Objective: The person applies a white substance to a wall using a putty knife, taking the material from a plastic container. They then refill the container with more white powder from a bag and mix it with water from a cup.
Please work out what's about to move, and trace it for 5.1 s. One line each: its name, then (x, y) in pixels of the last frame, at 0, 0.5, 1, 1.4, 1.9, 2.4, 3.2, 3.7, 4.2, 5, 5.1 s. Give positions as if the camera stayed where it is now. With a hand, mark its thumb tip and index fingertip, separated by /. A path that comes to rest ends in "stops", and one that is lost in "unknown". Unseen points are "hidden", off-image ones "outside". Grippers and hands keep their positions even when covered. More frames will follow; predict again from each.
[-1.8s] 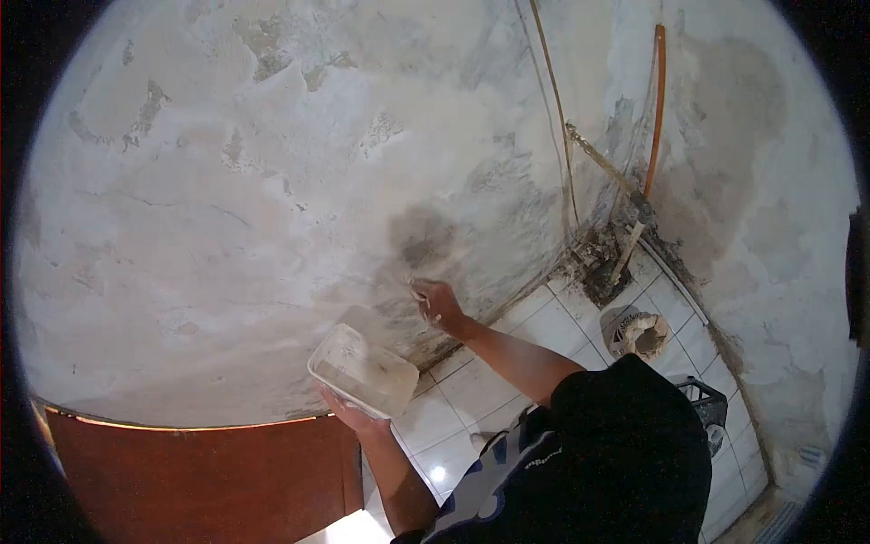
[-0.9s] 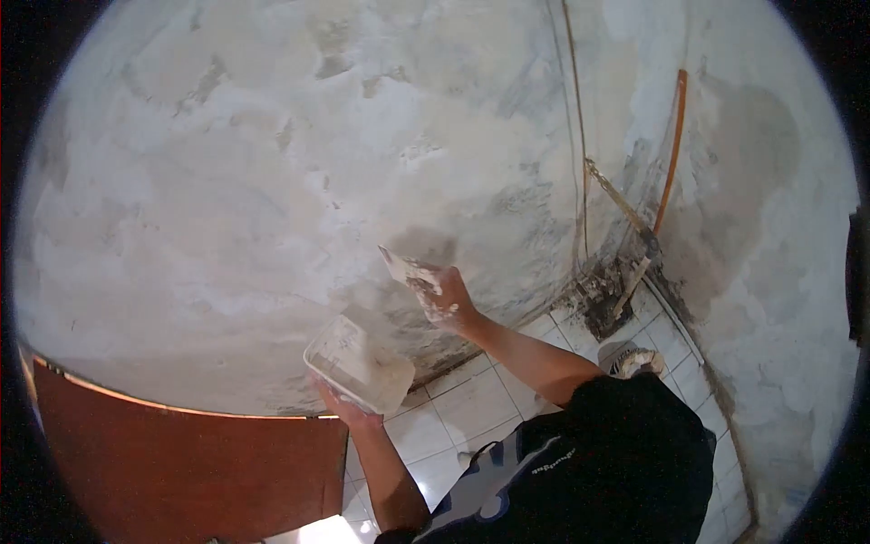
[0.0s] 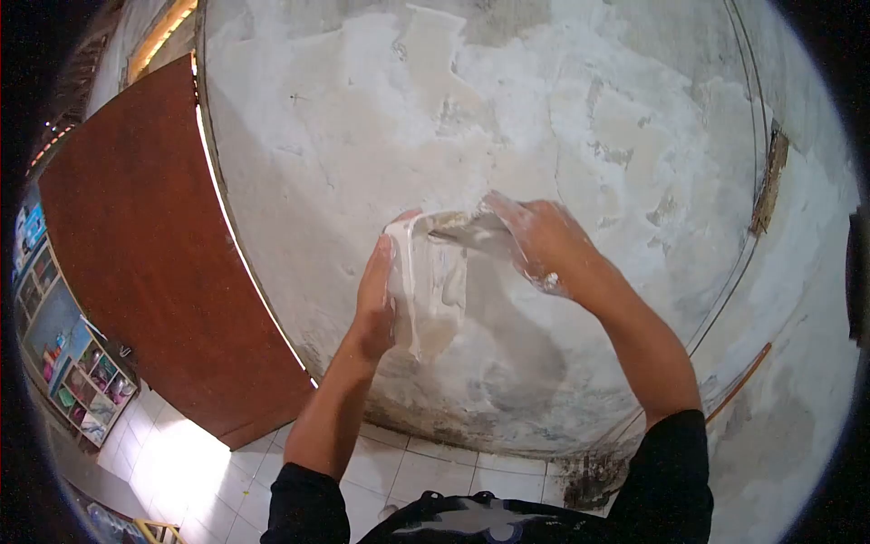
white rectangular plastic container: (428, 283) (382, 228) (354, 212) (378, 210) (371, 171) (334, 164) (299, 151) (310, 153) (297, 152) (269, 170) (264, 170)
plaster-covered red putty knife: (469, 233) (397, 199) (415, 251) (425, 276) (476, 203) (502, 24) (538, 24) (450, 118) (436, 140) (422, 104) (424, 138)
left hand: (386, 238)/(419, 220) (335, 176)/(390, 173) (308, 170)/(367, 166) (346, 152)/(391, 159) (332, 125)/(383, 128) (297, 117)/(344, 124) (258, 101)/(308, 105) (270, 101)/(315, 106) (259, 109)/(299, 108) (227, 128)/(275, 129) (217, 131)/(267, 131)
right hand: (507, 240)/(491, 205) (431, 195)/(419, 181) (407, 241)/(420, 217) (422, 255)/(433, 249) (483, 183)/(474, 178) (516, 63)/(510, 42) (535, 34)/(538, 30) (466, 139)/(467, 142) (446, 160)/(450, 160) (440, 120)/(444, 121) (441, 158)/(442, 159)

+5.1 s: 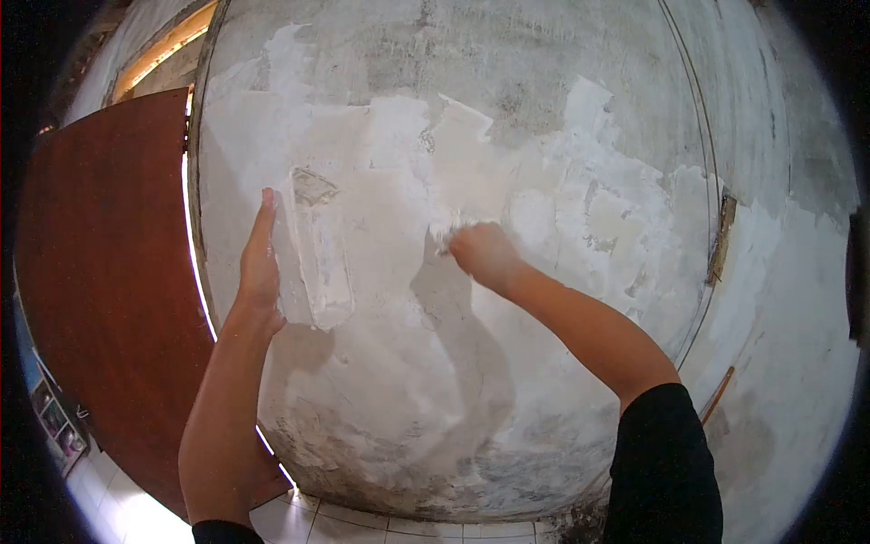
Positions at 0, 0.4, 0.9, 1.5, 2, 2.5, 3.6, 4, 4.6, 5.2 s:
white rectangular plastic container: (314, 249) (292, 254) (302, 256) (261, 278) (236, 291) (260, 282) (290, 271) (320, 267) (333, 261) (363, 235)
plaster-covered red putty knife: (450, 231) (522, 144) (461, 242) (497, 221) (410, 275) (456, 267) (543, 232) (453, 309) (448, 317) (461, 263)
left hand: (271, 192)/(312, 204) (248, 194)/(290, 199) (261, 202)/(300, 211) (221, 227)/(262, 228) (195, 246)/(227, 246) (221, 233)/(251, 235) (247, 211)/(276, 218) (277, 202)/(301, 212) (291, 195)/(331, 208) (325, 167)/(361, 184)
right hand: (467, 252)/(466, 252) (534, 173)/(526, 162) (471, 265)/(460, 252) (498, 243)/(496, 235) (420, 292)/(416, 285) (470, 290)/(460, 274) (532, 255)/(537, 240) (477, 327)/(463, 312) (466, 337)/(458, 325) (475, 279)/(468, 266)

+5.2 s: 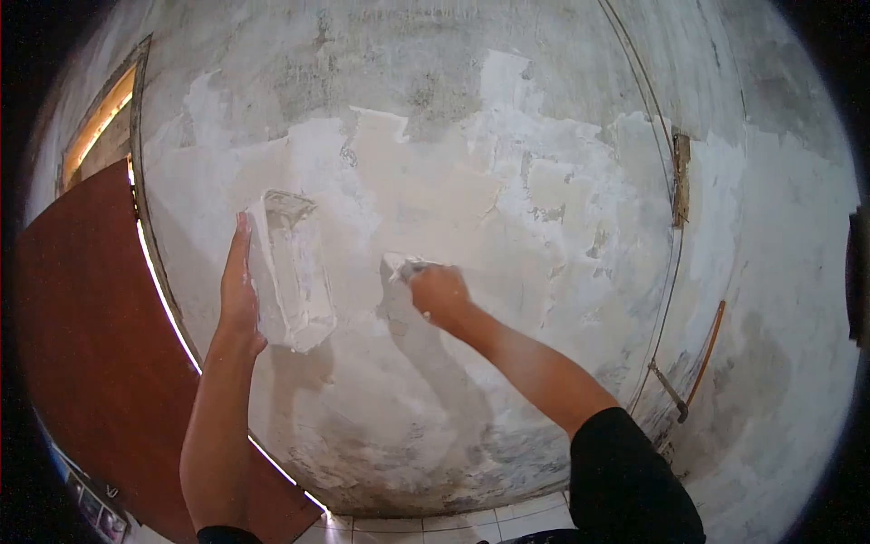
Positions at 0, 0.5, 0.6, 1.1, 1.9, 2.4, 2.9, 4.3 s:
white rectangular plastic container: (292, 271) (265, 290) (270, 288) (271, 288) (300, 277) (342, 244) (374, 201) (355, 223)
plaster-covered red putty knife: (406, 267) (467, 203) (433, 244) (460, 183) (429, 296) (508, 193) (577, 168) (538, 274)
left hand: (240, 219)/(282, 221) (210, 236)/(259, 236) (214, 235)/(265, 235) (215, 234)/(261, 233) (253, 228)/(296, 228) (293, 183)/(338, 186) (339, 131)/(374, 147) (316, 153)/(347, 168)
right hand: (423, 280)/(415, 268) (474, 235)/(466, 217) (451, 270)/(440, 255) (470, 208)/(468, 207) (441, 313)/(434, 308) (512, 222)/(509, 216) (574, 185)/(575, 182) (562, 286)/(543, 267)

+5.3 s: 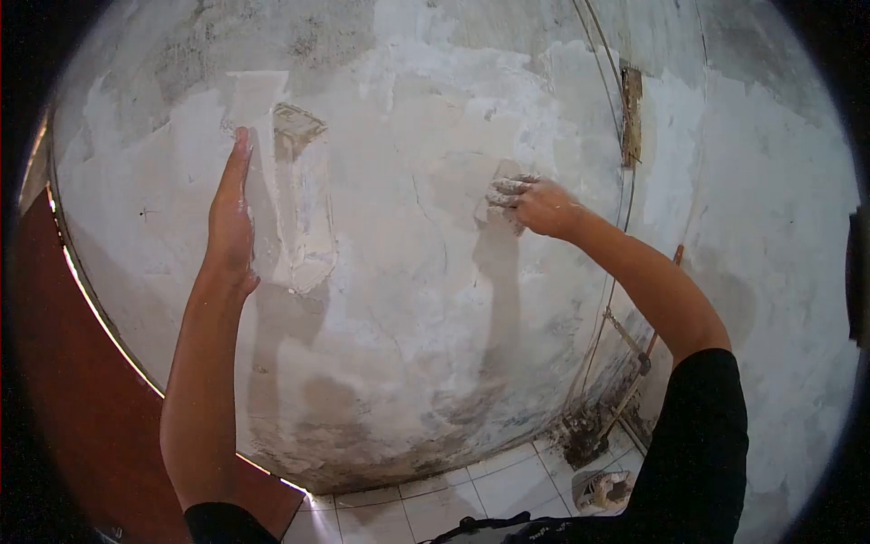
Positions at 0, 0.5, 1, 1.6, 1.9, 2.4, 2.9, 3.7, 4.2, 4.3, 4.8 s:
white rectangular plastic container: (292, 201) (213, 246) (308, 240) (383, 259) (381, 268) (424, 257) (371, 284) (361, 303) (381, 295) (379, 297) (355, 282)
plaster-covered red putty knife: (506, 196) (561, 187) (577, 200) (553, 243) (566, 226) (564, 253) (531, 228) (522, 259) (543, 197) (501, 225) (501, 237)
left hand: (242, 136)/(281, 141) (153, 195)/(185, 186) (242, 175)/(267, 174) (340, 195)/(352, 199) (341, 193)/(357, 198) (393, 182)/(388, 187) (322, 221)/(341, 217) (315, 240)/(325, 238) (334, 235)/(353, 234) (334, 239)/(354, 237) (310, 234)/(344, 234)
right hand: (513, 215)/(490, 206) (552, 201)/(551, 190) (578, 207)/(577, 198) (564, 258)/(550, 244) (557, 239)/(556, 225) (564, 255)/(561, 248) (530, 250)/(531, 237) (531, 276)/(530, 265) (539, 224)/(541, 204) (510, 250)/(506, 229) (499, 259)/(494, 239)

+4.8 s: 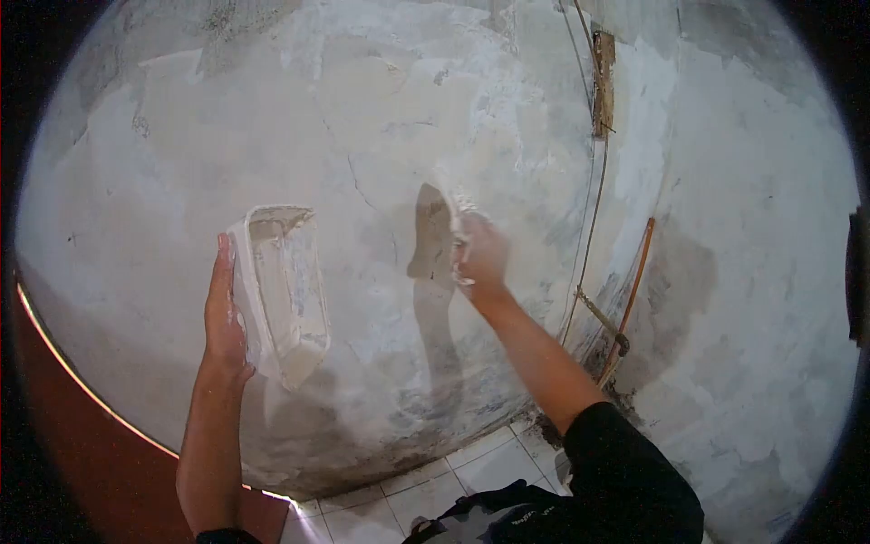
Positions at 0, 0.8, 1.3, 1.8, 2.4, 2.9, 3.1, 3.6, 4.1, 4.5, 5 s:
white rectangular plastic container: (280, 294) (252, 303) (253, 303) (262, 304) (261, 306) (264, 304) (264, 304) (271, 302) (301, 299) (306, 316) (311, 335)
plaster-covered red putty knife: (458, 220) (494, 230) (417, 258) (483, 287) (484, 317) (410, 282) (421, 324) (448, 287) (509, 263) (447, 301) (445, 291)
left hand: (217, 242)/(265, 235) (207, 252)/(252, 240) (210, 253)/(255, 241) (214, 254)/(260, 249) (212, 250)/(260, 249) (217, 251)/(259, 247) (215, 254)/(256, 249) (234, 243)/(278, 242) (258, 242)/(302, 245) unknown
right hand: (457, 246)/(450, 224) (491, 223)/(494, 221) (439, 286)/(417, 255) (465, 317)/(464, 292) (476, 325)/(478, 316) (417, 307)/(419, 288) (439, 338)/(431, 317) (456, 312)/(458, 305) (504, 261)/(508, 263) (464, 311)/(462, 304) (443, 319)/(441, 302)

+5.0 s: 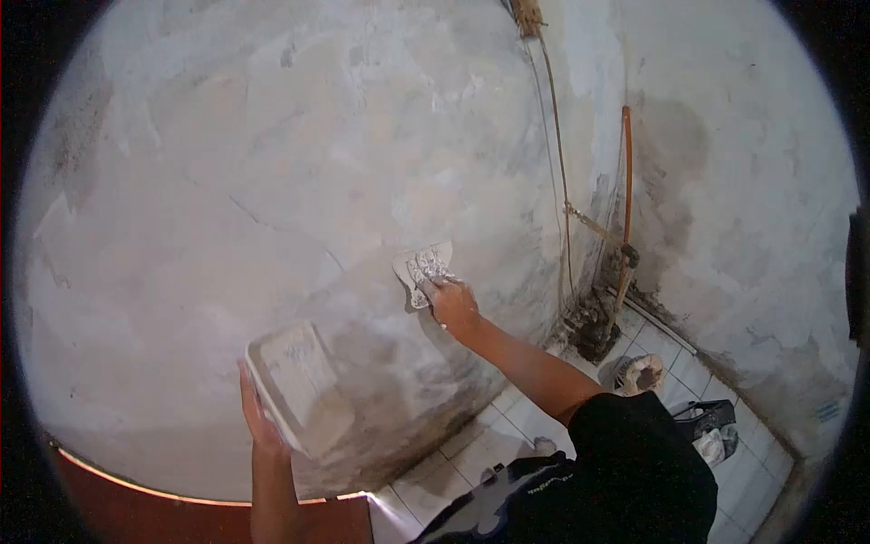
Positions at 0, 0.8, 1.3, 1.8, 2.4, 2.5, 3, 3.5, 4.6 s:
white rectangular plastic container: (300, 389) (318, 447) (337, 443) (379, 469) (418, 507) (420, 508) (410, 523) outside (413, 533)
plaster-covered red putty knife: (423, 272) (414, 218) (464, 286) (443, 359) (470, 478) (464, 486) (446, 507) (448, 533) (425, 534)
left hand: (242, 366)/(280, 342) (253, 434)/(291, 402) (281, 437)/(310, 406) (328, 466)/(347, 439) (372, 504)/(388, 478) (371, 505)/(391, 479) (372, 520)/(374, 492) outside/(372, 526) (349, 535)/(371, 505)
right hand: (430, 301)/(422, 285) (434, 249)/(421, 229) (463, 307)/(455, 290) (456, 374)/(446, 362) (498, 477)/(483, 458) (491, 489)/(476, 468) (469, 522)/(457, 496) (439, 541)/(430, 521) (439, 521)/(418, 501)

